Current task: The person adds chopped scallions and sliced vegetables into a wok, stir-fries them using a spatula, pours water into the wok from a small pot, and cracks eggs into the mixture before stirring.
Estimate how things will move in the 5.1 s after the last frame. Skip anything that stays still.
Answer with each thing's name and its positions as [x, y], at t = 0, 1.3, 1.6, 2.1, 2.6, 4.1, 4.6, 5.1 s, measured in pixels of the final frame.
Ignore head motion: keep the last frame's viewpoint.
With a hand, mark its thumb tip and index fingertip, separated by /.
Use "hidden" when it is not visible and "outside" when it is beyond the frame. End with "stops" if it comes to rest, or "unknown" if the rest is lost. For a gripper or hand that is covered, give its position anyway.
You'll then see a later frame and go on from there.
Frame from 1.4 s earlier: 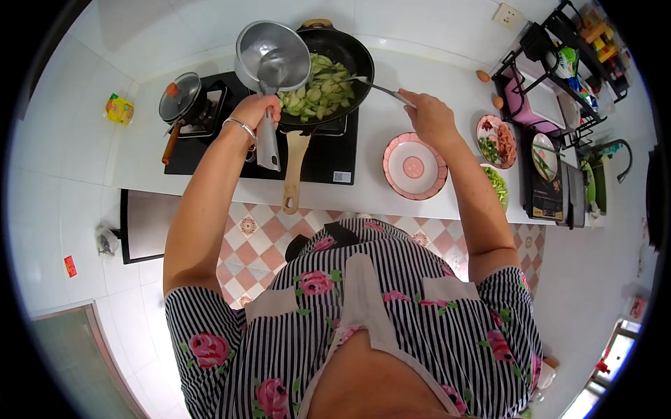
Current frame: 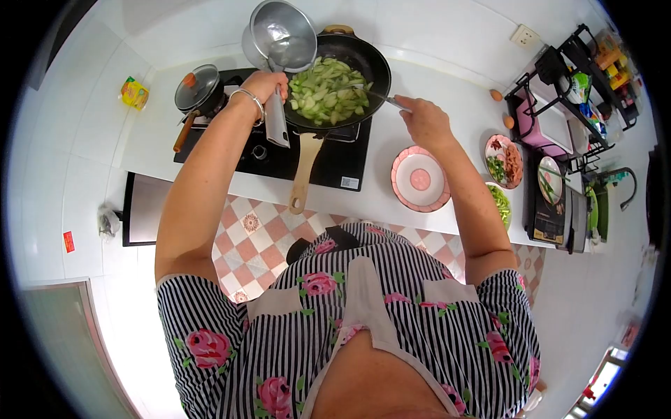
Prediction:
long-handled metal water pot: [281, 44] [215, 108] [203, 138] [190, 172] [193, 181] [318, 148] [500, 164] [566, 205]
metal spatula: [377, 95] [364, 81] [375, 100] [360, 110] [361, 95] hidden [347, 140] [347, 140]
left hand: [289, 77]/[284, 84] [224, 143]/[238, 137] [216, 176]/[230, 166] [209, 214]/[222, 201] [211, 222]/[225, 209] [317, 207]/[332, 191] [497, 222]/[492, 220] [482, 251]/[484, 238]
right hand: [406, 114]/[398, 100] [382, 97]/[379, 86] [397, 120]/[395, 108] [384, 135]/[382, 118] [375, 122]/[376, 106] [355, 239]/[340, 246] [489, 277]/[473, 257] [548, 305]/[542, 280]

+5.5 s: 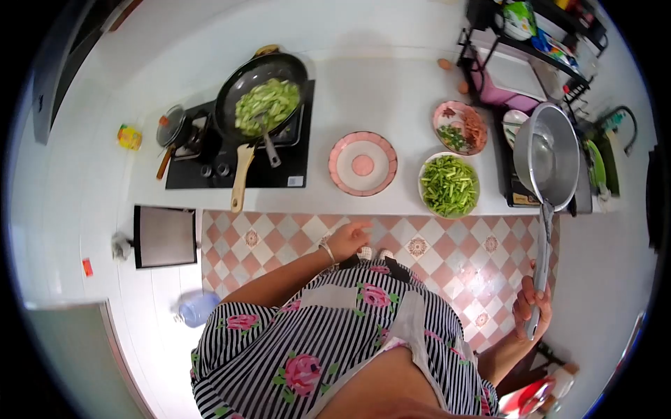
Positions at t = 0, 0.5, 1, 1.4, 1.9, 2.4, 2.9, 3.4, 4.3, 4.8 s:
long-handled metal water pot: [546, 162] [614, 229] [609, 198] [597, 167] [592, 163] [593, 164] [588, 162] stops
metal spatula: [267, 141] [267, 141] [267, 141] [267, 141] [267, 141] [267, 141] [267, 141] [267, 141] [275, 106] [294, 69]
left hand: [367, 237]/[371, 226] [369, 242]/[376, 235] [413, 225]/[414, 216] [440, 239]/[436, 228] [446, 246]/[437, 235] [425, 245]/[416, 236] [351, 252]/[345, 243] [276, 235]/[271, 227] [243, 189]/[230, 179] [244, 192]/[231, 177]
right hand: [540, 293]/[533, 262] [588, 303]/[585, 285] [600, 234]/[597, 228] [592, 186]/[591, 188] [594, 181]/[584, 176] [599, 195]/[588, 182] [557, 181]/[547, 175] [297, 155]/[299, 158] [291, 101]/[286, 96] [314, 55]/[319, 53]

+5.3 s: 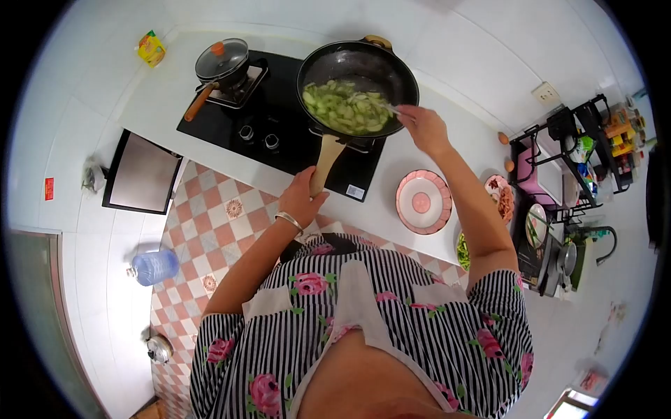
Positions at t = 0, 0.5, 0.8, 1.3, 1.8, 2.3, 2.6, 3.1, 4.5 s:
metal spatula: [384, 106] [411, 125] [410, 89] [383, 93] [400, 125] [411, 130] [414, 113] [389, 108] [369, 142]
left hand: [325, 194]/[312, 167] [326, 194]/[313, 169] [321, 192]/[311, 168] [309, 180]/[304, 157] [325, 169]/[323, 148] [338, 181]/[332, 161] [328, 191]/[319, 171] [311, 202]/[301, 183] [389, 201]/[390, 178]
right hand: [402, 117]/[401, 109] [435, 140]/[433, 130] [427, 105]/[427, 100] [398, 110]/[400, 104] [413, 155]/[417, 143] [432, 151]/[434, 146] [433, 135]/[435, 127] [410, 128]/[410, 119] [499, 159]/[508, 153]

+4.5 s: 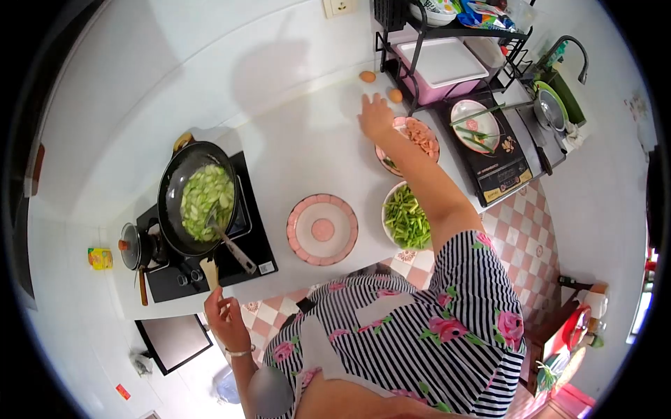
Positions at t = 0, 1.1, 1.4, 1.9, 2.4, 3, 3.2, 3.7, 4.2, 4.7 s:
brown egg: [395, 95] [288, 240] [295, 265] [283, 288] [244, 259] [231, 227] [234, 211] [237, 195] stops
brown egg: [367, 76] [367, 76] [354, 89] [319, 123] [259, 192] [198, 278] [185, 278] [163, 272] [164, 265] [159, 261]
left hand: [234, 303]/[220, 289] [270, 204]/[288, 192] [265, 230]/[280, 223] [240, 275]/[257, 268] [193, 274]/[211, 270] [175, 272]/[188, 268] [171, 266]/[183, 265] [168, 258]/[177, 252] [160, 251]/[170, 246] [162, 246]/[172, 243]
right hand: [361, 114]/[366, 97] [306, 200]/[282, 177] [355, 79]/[359, 66] [360, 88]/[361, 81] [261, 181]/[251, 174] [194, 282]/[194, 265] [186, 286]/[180, 265] [170, 276]/[154, 265] [172, 265]/[154, 256] [167, 267]/[152, 253]

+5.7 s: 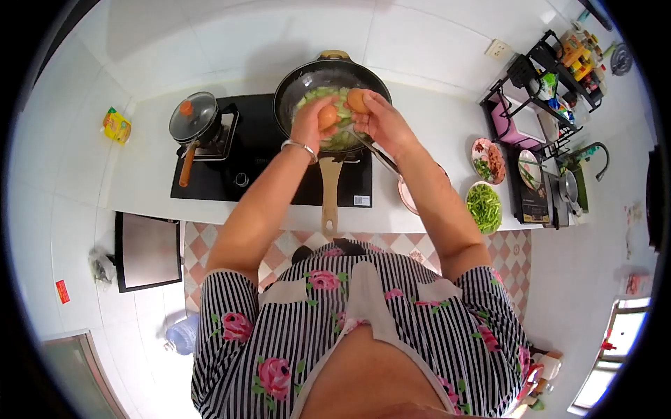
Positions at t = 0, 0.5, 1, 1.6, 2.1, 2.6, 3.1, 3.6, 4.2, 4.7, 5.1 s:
brown egg: [327, 116] hidden hidden hidden hidden hidden hidden [380, 99] [431, 169] [372, 149] [319, 168]
brown egg: [358, 101] [340, 85] [335, 81] [334, 85] [336, 76] [330, 47] hidden hidden [493, 358] hidden hidden
left hand: [326, 96]/[336, 96] [337, 94]/[336, 79] [336, 89]/[332, 77] [335, 93]/[333, 82] [330, 80]/[331, 70] [320, 55]/[329, 43] [337, 88]/[338, 76] [401, 109]/[393, 98] [450, 164]/[447, 160] [382, 126]/[388, 133] [314, 155]/[324, 151]
right hand: [367, 95]/[358, 93] [343, 90]/[338, 86] [333, 87]/[333, 79] [335, 92]/[333, 84] [342, 81]/[336, 67] [344, 59]/[335, 37] [341, 97]/[345, 74] [421, 108]/[410, 98] [494, 371]/[492, 356] [522, 252]/[521, 250] [402, 162]/[405, 147]

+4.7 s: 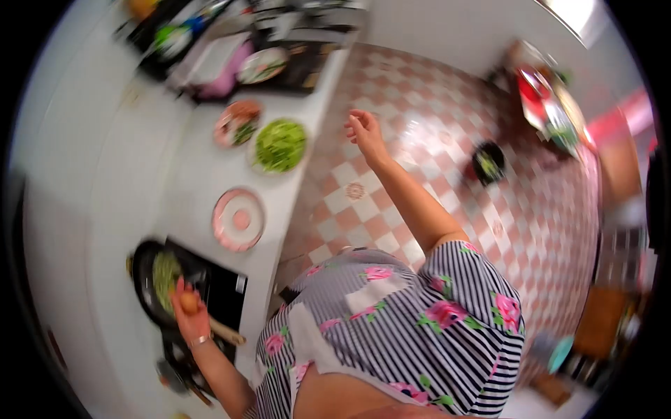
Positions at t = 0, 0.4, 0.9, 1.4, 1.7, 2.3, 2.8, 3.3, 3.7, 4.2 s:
metal spatula: [193, 287] [193, 287] [183, 293] [176, 301] [172, 302] [174, 306] [175, 302] [182, 300] [172, 324] [172, 324]
brown egg: [189, 302] [203, 347] [213, 375] [208, 369] [205, 363] [203, 364] [205, 366] [203, 360] [189, 325] [166, 248]
left hand: [168, 293]/[178, 278] [192, 350]/[191, 338] [203, 379]/[203, 368] [198, 373]/[199, 363] [195, 367]/[198, 356] [192, 367]/[196, 355] [193, 369]/[198, 357] [194, 363]/[195, 352] [189, 327]/[179, 319] [178, 325]/[172, 319]
right hand: [353, 116]/[352, 112] [192, 297]/[183, 283] [200, 282]/[186, 279] [188, 294]/[181, 290] [184, 294]/[177, 291] [181, 300]/[176, 295] [183, 295]/[178, 291] [200, 296]/[188, 289] [187, 323]/[181, 309] [161, 247]/[157, 241]

